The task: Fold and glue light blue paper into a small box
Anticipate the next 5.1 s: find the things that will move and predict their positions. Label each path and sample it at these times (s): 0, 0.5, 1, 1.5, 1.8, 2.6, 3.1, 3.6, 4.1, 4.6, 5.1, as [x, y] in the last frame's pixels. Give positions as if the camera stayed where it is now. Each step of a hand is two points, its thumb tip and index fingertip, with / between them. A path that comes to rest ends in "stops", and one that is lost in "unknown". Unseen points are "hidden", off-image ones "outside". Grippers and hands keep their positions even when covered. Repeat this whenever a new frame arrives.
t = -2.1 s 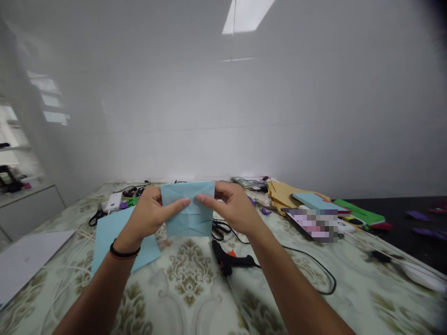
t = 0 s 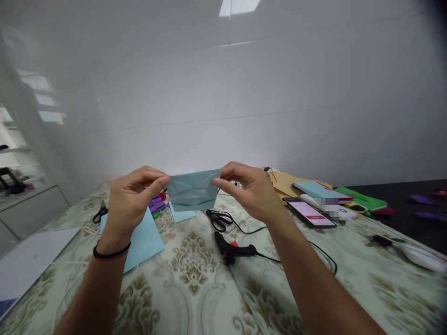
folded light blue paper box: [193, 191] [194, 185] [192, 198] [188, 202] [187, 198] [190, 196] [190, 193] [189, 189] [186, 188] [190, 183] [192, 184]
left hand: [167, 179]/[169, 182] [164, 178]/[164, 181] [152, 166]/[158, 178] [187, 195]/[183, 184] [189, 191]/[181, 180] [193, 192]/[181, 171] [191, 190]/[180, 172] [192, 189]/[181, 174] [191, 186]/[175, 170] [199, 193]/[182, 173] [200, 195]/[185, 174]
right hand: [212, 179]/[218, 186] [216, 175]/[222, 181] [210, 182]/[213, 185] [206, 183]/[211, 187] [202, 185]/[206, 188] [193, 193]/[191, 195] [191, 193]/[191, 195] [194, 193]/[197, 196] [192, 191]/[199, 196] [196, 196]/[203, 197] [206, 194]/[206, 193]

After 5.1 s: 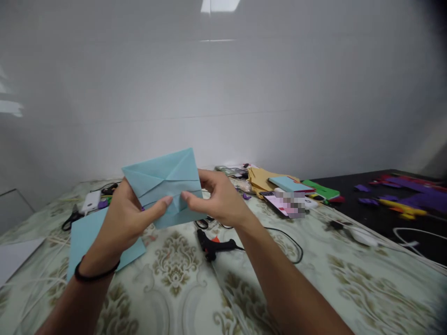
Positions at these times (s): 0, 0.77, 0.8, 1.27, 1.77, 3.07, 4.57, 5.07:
folded light blue paper box: [168, 185] [151, 183] [150, 183] [168, 186] [180, 183] [176, 177] [169, 194] [172, 196]
left hand: [175, 197]/[161, 175] [161, 191]/[149, 173] [162, 192]/[151, 174] [172, 200]/[174, 193] unknown
right hand: [182, 196]/[182, 195] [193, 186]/[195, 181] [191, 190]/[192, 180] [180, 201]/[188, 201] [186, 197]/[196, 196] [188, 185]/[192, 185] [186, 200]/[186, 201] [184, 205]/[186, 208]

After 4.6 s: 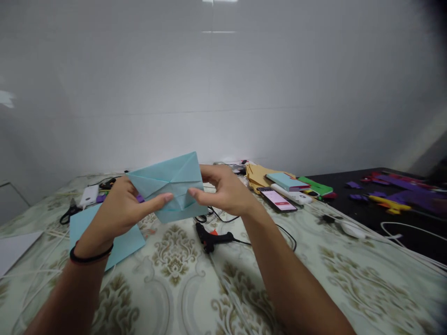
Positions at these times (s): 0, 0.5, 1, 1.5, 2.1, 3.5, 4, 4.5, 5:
folded light blue paper box: [171, 185] [174, 188] [174, 184] [173, 183] [174, 180] [179, 299] [190, 311] [189, 313] [184, 305]
left hand: [174, 193]/[175, 186] [176, 198]/[171, 199] unknown
right hand: [188, 191]/[188, 192] [186, 197]/[188, 199] [184, 194]/[194, 195] [179, 193]/[175, 161] [179, 185]/[181, 160] [196, 282]/[190, 264] [193, 294]/[191, 283] [202, 301]/[195, 303] [212, 288]/[204, 293]

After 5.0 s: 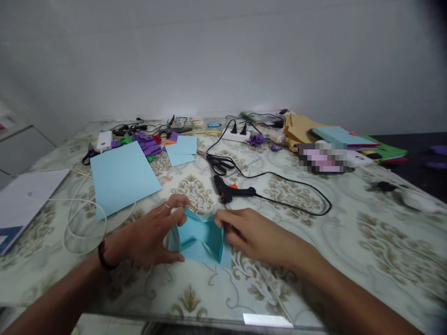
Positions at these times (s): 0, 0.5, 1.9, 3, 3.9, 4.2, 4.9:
folded light blue paper box: [199, 240] [197, 224] [191, 231] [192, 234] [200, 231] [200, 235] [198, 236]
left hand: [181, 259]/[180, 231] [178, 243]/[172, 221] [163, 213]/[183, 207] [156, 229]/[185, 249] [183, 267]/[192, 197] [186, 257]/[190, 200] [182, 232]/[191, 216]
right hand: [228, 232]/[219, 234] [233, 223]/[219, 224] [208, 240]/[218, 244] [212, 276]/[216, 249] [216, 254]/[212, 222] [222, 248]/[204, 202] [224, 240]/[210, 227]

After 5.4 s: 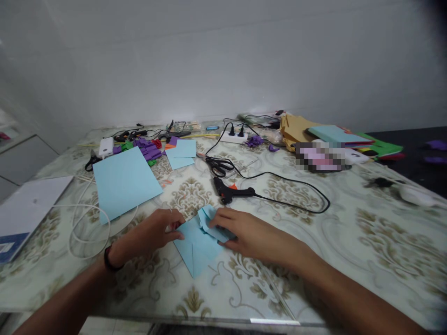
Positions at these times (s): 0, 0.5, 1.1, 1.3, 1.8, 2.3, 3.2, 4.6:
folded light blue paper box: [200, 239] [199, 239] [200, 245] [198, 250] [198, 250] [199, 248] [210, 238] [205, 235]
left hand: [184, 233]/[182, 233] [183, 230]/[193, 218] [181, 230]/[193, 217] [181, 231]/[195, 219] [193, 248]/[203, 229] [190, 288]/[201, 240] [202, 267]/[196, 248] [191, 253]/[185, 248]
right hand: [225, 241]/[209, 231] [215, 247]/[208, 234] [215, 236]/[203, 224] [217, 241]/[203, 232] [215, 258]/[203, 236] [216, 249]/[207, 233] [223, 213]/[211, 200] [235, 223]/[220, 228]

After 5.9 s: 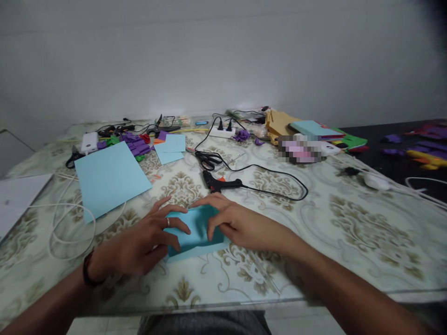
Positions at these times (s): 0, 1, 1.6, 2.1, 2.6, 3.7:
folded light blue paper box: [194, 233] [190, 228] [188, 230] [188, 226] stops
left hand: [162, 244]/[179, 257] [177, 250]/[186, 206] [175, 248]/[189, 210] [174, 239]/[187, 212] [174, 231]/[183, 208] [169, 224]/[176, 216]
right hand: [221, 224]/[209, 243] [212, 250]/[193, 199] [205, 255]/[195, 220] [208, 241]/[194, 215] [211, 234]/[193, 204] [213, 228]/[195, 209]

